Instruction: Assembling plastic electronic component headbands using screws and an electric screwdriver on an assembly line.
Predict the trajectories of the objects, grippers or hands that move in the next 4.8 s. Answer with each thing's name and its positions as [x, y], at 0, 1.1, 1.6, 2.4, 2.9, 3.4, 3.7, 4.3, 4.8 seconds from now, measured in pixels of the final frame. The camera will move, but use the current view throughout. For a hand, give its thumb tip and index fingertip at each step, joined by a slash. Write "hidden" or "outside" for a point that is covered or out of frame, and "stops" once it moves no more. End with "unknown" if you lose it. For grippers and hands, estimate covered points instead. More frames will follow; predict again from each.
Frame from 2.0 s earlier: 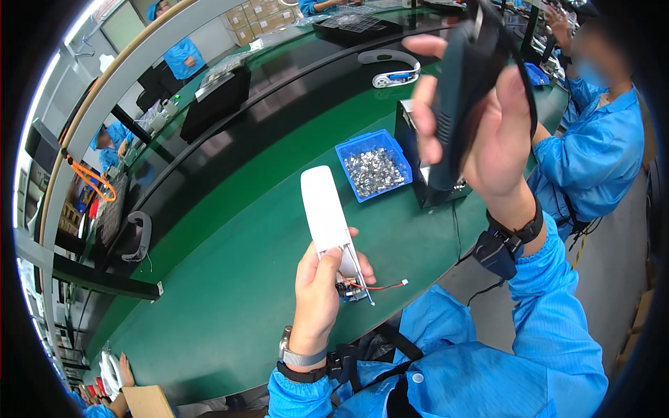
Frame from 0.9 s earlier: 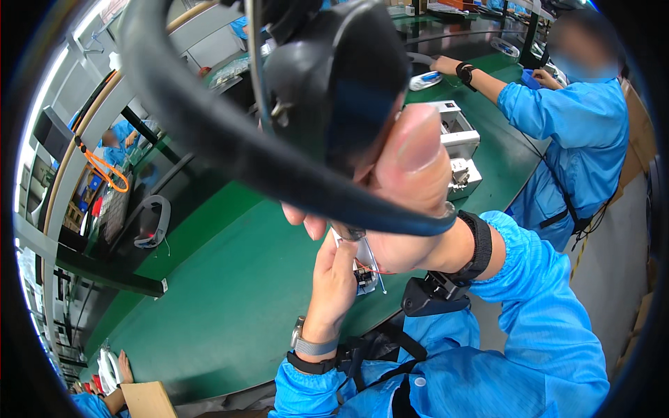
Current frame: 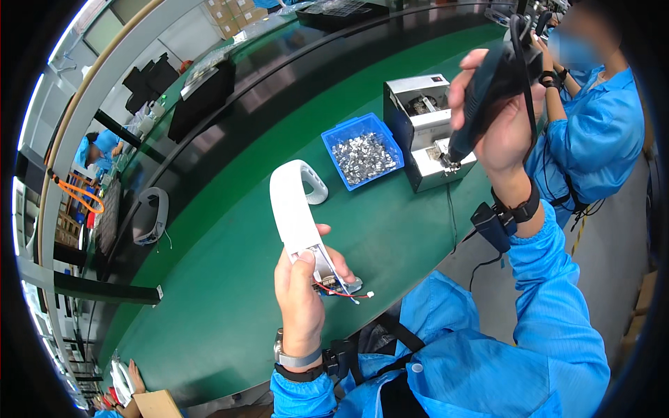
dark electric screwdriver: [489, 94] [481, 112] [384, 96] [310, 149] [312, 134] [376, 43] [376, 43] [376, 43] hidden
white plastic headband with wires: [296, 217] [312, 188] [272, 232] [257, 241] [251, 252] [270, 135] [293, 131] [212, 176] [212, 176]
left hand: [304, 248]/[325, 229] [350, 252]/[341, 224] [368, 240]/[360, 223] [363, 244]/[354, 225] [352, 245]/[344, 226] [270, 161]/[270, 151] [282, 158]/[279, 143] [267, 221]/[277, 210] [278, 212]/[285, 205]
right hand: [552, 83]/[460, 59] [529, 96]/[458, 86] [613, 76]/[281, 20] [570, 89]/[248, 126] [488, 42]/[253, 106] [429, 156]/[459, 84] [407, 234]/[407, 192] [367, 160]/[367, 154] [335, 178]/[339, 178]

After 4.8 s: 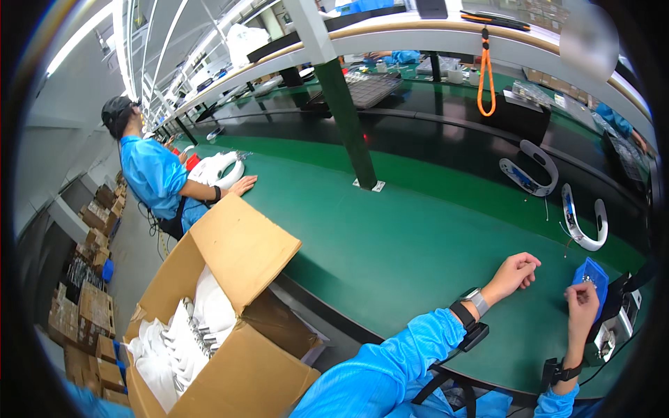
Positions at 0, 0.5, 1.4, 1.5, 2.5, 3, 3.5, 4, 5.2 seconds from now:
left hand: [534, 264]/[538, 266] [532, 275]/[531, 273] [529, 275]/[530, 272] [529, 275]/[529, 272] [528, 276]/[529, 273] [529, 276]/[530, 273] [528, 276]/[529, 274] [526, 277]/[527, 273] [592, 278]/[575, 181]
right hand: [573, 289]/[575, 292] [533, 277]/[536, 279] [532, 279]/[534, 279] [532, 279]/[535, 279] [531, 280]/[533, 280] [532, 279]/[534, 280] [532, 279]/[533, 280] [528, 279]/[529, 281] [529, 275]/[530, 276]

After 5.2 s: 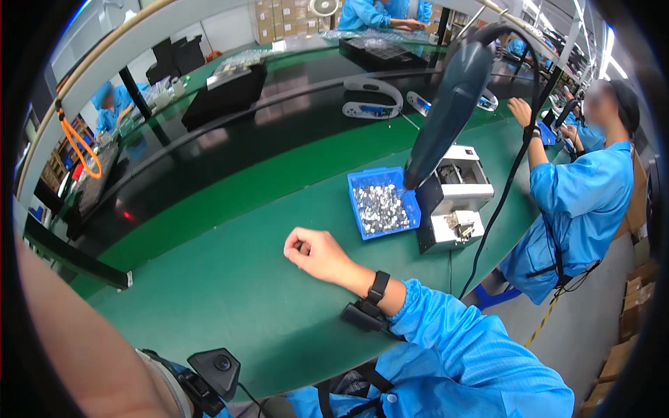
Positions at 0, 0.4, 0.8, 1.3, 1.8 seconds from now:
left hand: [176, 355]/[84, 232] [152, 348]/[39, 241] unknown

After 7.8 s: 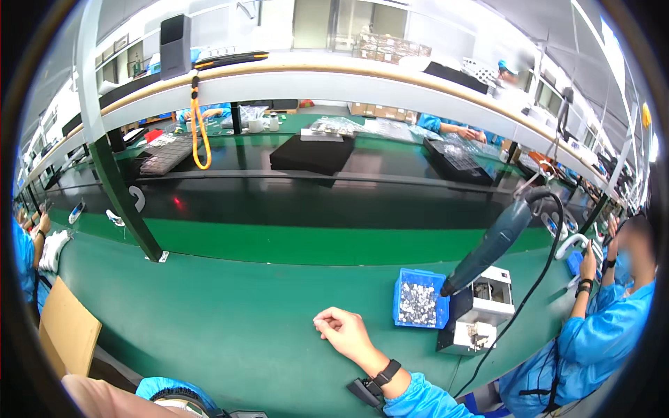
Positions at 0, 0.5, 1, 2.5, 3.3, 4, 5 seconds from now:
white plastic headband with wires: [128, 209] [128, 209] [128, 209] [128, 209] [128, 209] [128, 209] [215, 220]
right hand: [319, 322]/[319, 322] [330, 314]/[329, 313] [343, 302]/[343, 304] stops

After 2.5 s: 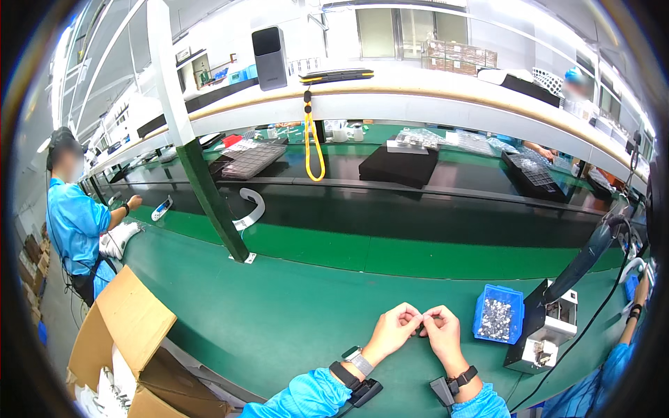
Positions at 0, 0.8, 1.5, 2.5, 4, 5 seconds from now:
white plastic headband with wires: [251, 214] [251, 214] [251, 214] [311, 227] [467, 374] [488, 376]
small metal clip: [422, 319] [420, 316] [421, 319] hidden [449, 383] hidden
left hand: [421, 317]/[418, 319] [418, 315]/[416, 317] [418, 320]/[416, 320] [300, 239]/[294, 234] [442, 376]/[457, 360] [450, 377]/[462, 375]
right hand: [426, 317]/[426, 318] [423, 314]/[423, 314] [422, 317]/[423, 317] [426, 314]/[425, 316] [454, 387]/[457, 384] [598, 263]/[595, 230]

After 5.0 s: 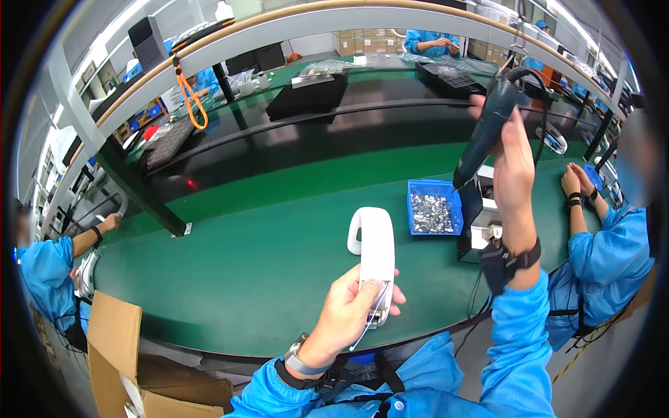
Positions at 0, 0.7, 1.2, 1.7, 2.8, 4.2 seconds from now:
dark electric screwdriver: [487, 131] [542, 202] [545, 219] [541, 219] [524, 182] [471, 160]
white plastic headband with wires: [376, 256] [395, 239] [413, 233] [407, 229] [398, 233] [393, 235]
left hand: [379, 277]/[395, 273] [367, 268]/[385, 268] [387, 260]/[403, 255] [385, 261]/[401, 255] [395, 257]/[411, 252] [402, 252]/[416, 254]
right hand: [513, 124]/[502, 95] [530, 183]/[543, 155] [533, 205]/[540, 194] [528, 205]/[534, 195] [576, 156]/[514, 131] [556, 160]/[400, 160]

